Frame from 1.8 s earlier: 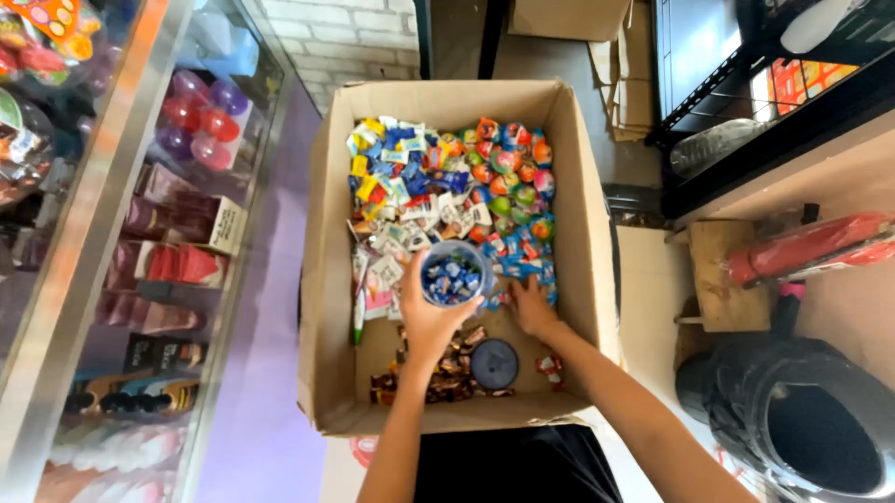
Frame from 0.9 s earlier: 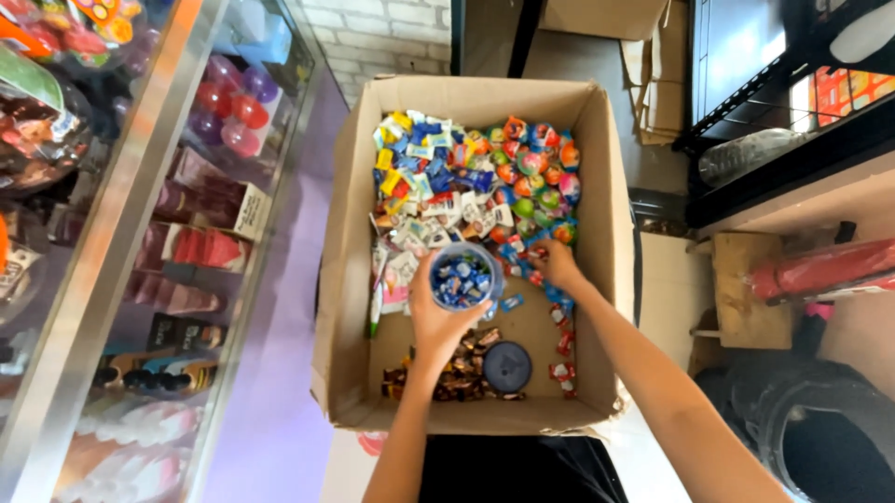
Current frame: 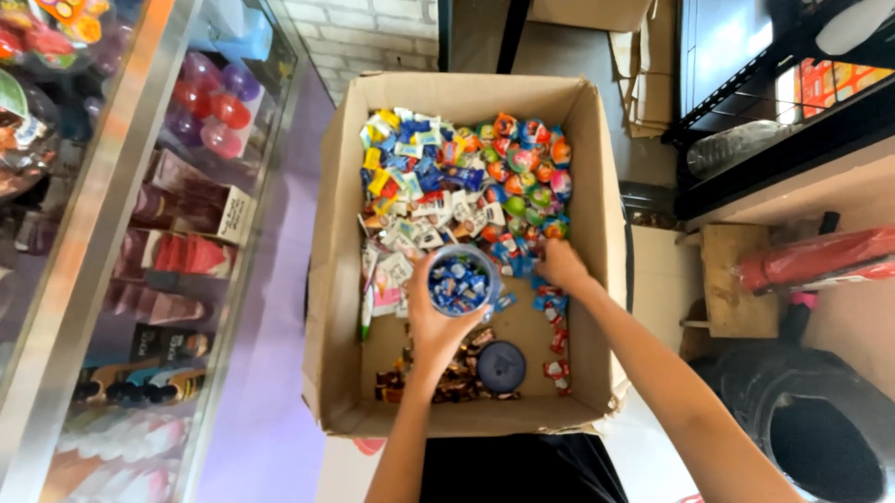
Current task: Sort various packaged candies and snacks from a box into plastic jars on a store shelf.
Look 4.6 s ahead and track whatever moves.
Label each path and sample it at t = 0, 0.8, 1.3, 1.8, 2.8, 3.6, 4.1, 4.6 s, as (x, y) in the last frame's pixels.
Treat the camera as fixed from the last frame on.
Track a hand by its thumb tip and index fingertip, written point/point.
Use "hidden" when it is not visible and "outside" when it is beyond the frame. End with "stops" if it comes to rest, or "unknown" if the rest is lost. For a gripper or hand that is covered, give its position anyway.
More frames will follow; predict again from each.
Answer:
handful of red-and-white wrapped candies: (538, 254) (505, 251) hidden hidden (511, 243) (516, 239) (519, 236) (498, 254)
right hand: (540, 265)/(537, 251) (487, 250)/(491, 247) (534, 306)/(525, 284) (533, 246)/(523, 232) (511, 257)/(510, 252) (517, 262)/(503, 242) (519, 246)/(520, 230) (495, 266)/(481, 239)

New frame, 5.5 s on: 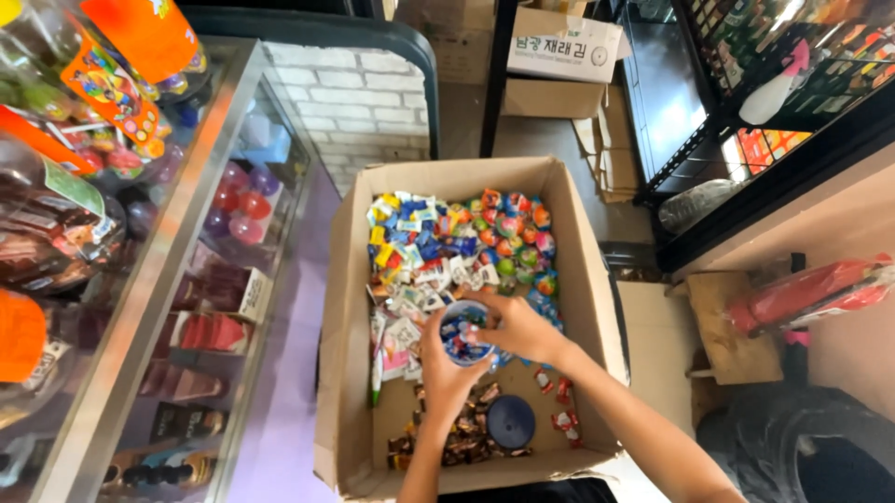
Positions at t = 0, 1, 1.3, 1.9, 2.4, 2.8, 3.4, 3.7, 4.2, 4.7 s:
handful of red-and-white wrapped candies: hidden hidden hidden hidden hidden (496, 328) (539, 290) (531, 310) stops
right hand: (476, 342)/(466, 300) (488, 323)/(463, 294) (523, 324)/(522, 307) (524, 329)/(516, 311) (494, 342)/(480, 328) (501, 340)/(493, 333) (537, 272)/(532, 287) (526, 317)/(525, 315) (536, 317)/(535, 315) (545, 318)/(544, 319)

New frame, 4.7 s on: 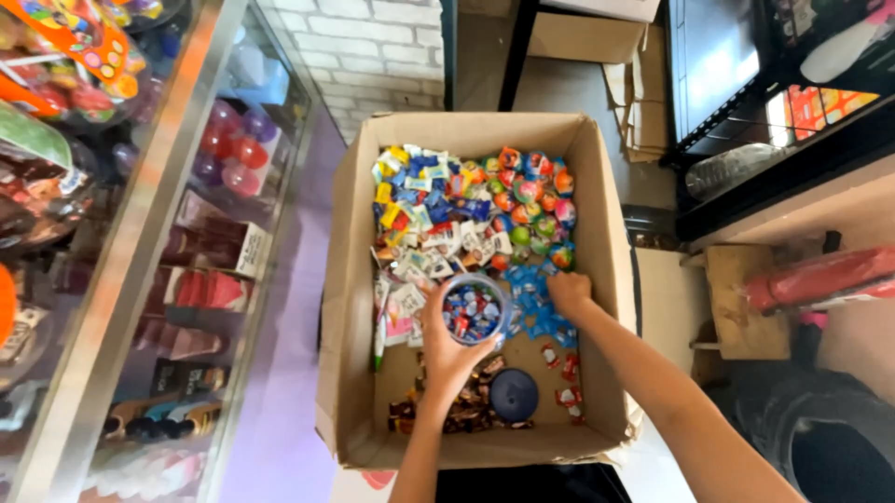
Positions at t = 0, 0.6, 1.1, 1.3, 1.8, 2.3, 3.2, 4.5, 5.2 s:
handful of red-and-white wrapped candies: (550, 284) (552, 277) (514, 267) (502, 273) (474, 301) (477, 305) hidden hidden hidden
handful of red-and-white wrapped candies: (566, 380) (566, 380) (566, 380) (566, 380) (566, 380) (566, 380) hidden (553, 294) (489, 294)
right hand: (558, 290)/(556, 291) (550, 281)/(552, 271) (489, 275)/(489, 270) (485, 284)/(479, 277) (484, 312)/(458, 291) (495, 298)/(475, 290) (554, 376)/(534, 359) (543, 305)/(551, 300) (489, 287)/(488, 282)

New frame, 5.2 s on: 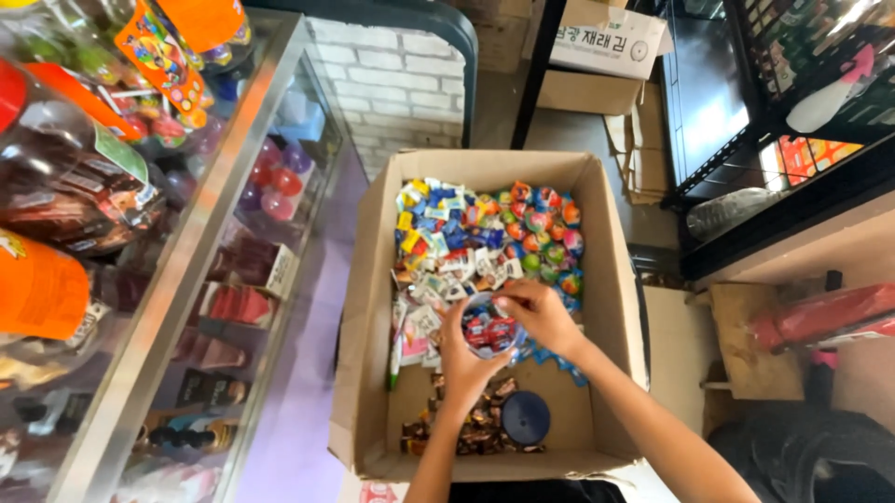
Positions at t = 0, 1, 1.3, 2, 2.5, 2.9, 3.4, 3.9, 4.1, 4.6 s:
clear plastic candy jar: (491, 326) (490, 324) (484, 324) (453, 332) (464, 331) stops
left hand: (509, 347)/(464, 300) (510, 347)/(467, 299) (503, 345)/(461, 301) (474, 350)/(423, 315) (485, 350)/(431, 312) (487, 350)/(436, 314) stops
right hand: (501, 304)/(500, 299) (502, 315)/(492, 286) (535, 288)/(531, 277) (510, 355)/(513, 302) (512, 345)/(515, 307) (510, 341)/(504, 304) (499, 358)/(501, 298) (511, 343)/(508, 310) (494, 351)/(501, 309) (525, 335)/(517, 310)

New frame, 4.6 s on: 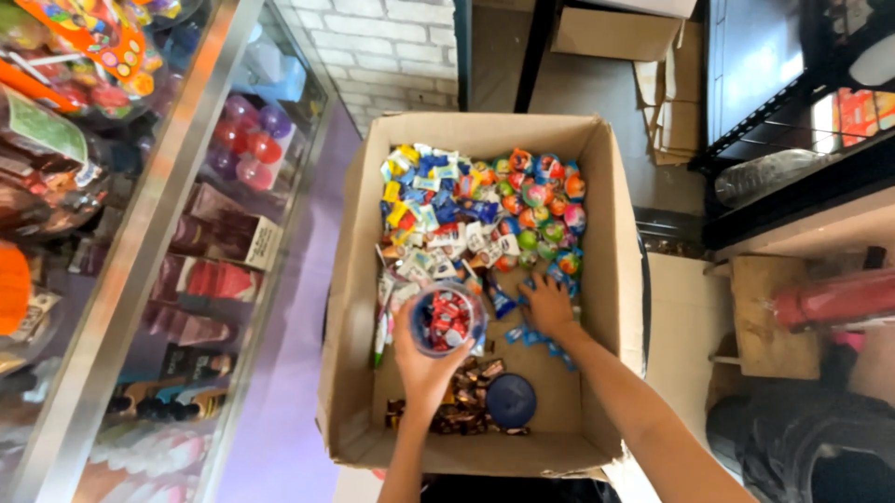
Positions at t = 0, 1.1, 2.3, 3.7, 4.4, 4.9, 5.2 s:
clear plastic candy jar: (446, 320) (503, 315) stops
handful of blue wrapped candies: hidden (555, 292) (525, 304) hidden hidden hidden hidden
handful of blue wrapped candies: hidden hidden hidden (540, 334) (565, 303) (538, 308) (550, 299)
left hand: (468, 339)/(414, 301) (521, 344)/(488, 286) (520, 348)/(485, 288) stops
right hand: (524, 309)/(517, 284) (555, 295)/(556, 281) (539, 317)/(521, 301) (544, 341)/(532, 327) (549, 306)/(540, 289) (518, 316)/(516, 302) (532, 290)/(529, 275)

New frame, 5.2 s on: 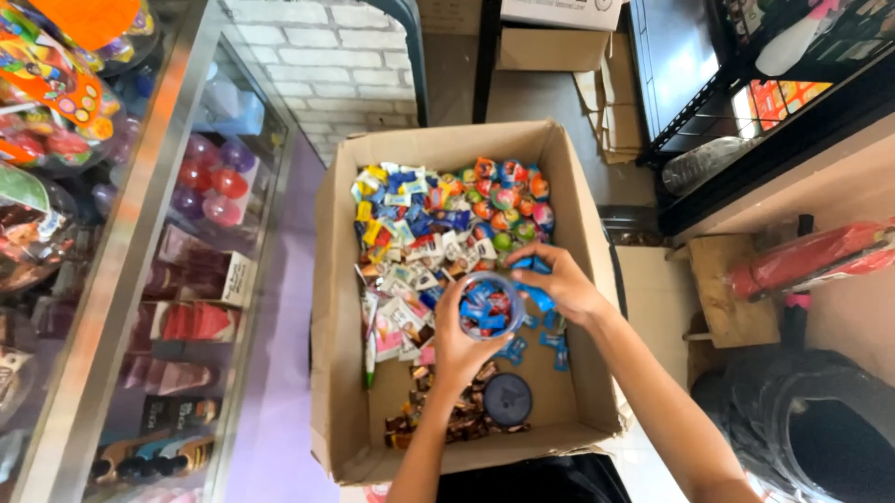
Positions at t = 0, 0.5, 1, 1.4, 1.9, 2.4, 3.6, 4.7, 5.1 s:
clear plastic candy jar: (488, 306) (488, 308) (487, 308) (486, 308) (487, 310) (485, 310) (462, 312) stops
handful of blue wrapped candies: (531, 282) (511, 270) (514, 272) (511, 273) (494, 284) (491, 301) hidden hidden hidden
left hand: (508, 335)/(467, 280) (508, 335)/(467, 281) (507, 334)/(466, 282) (506, 335)/(465, 281) (508, 335)/(467, 281) (506, 334)/(469, 283) (483, 335)/(436, 290) stops
right hand: (514, 276)/(509, 263) (511, 258)/(505, 253) (514, 258)/(509, 253) (516, 256)/(509, 252) (496, 284)/(490, 274) (501, 312)/(488, 294) (528, 242)/(528, 237) (531, 307)/(511, 273) (532, 305)/(525, 294)

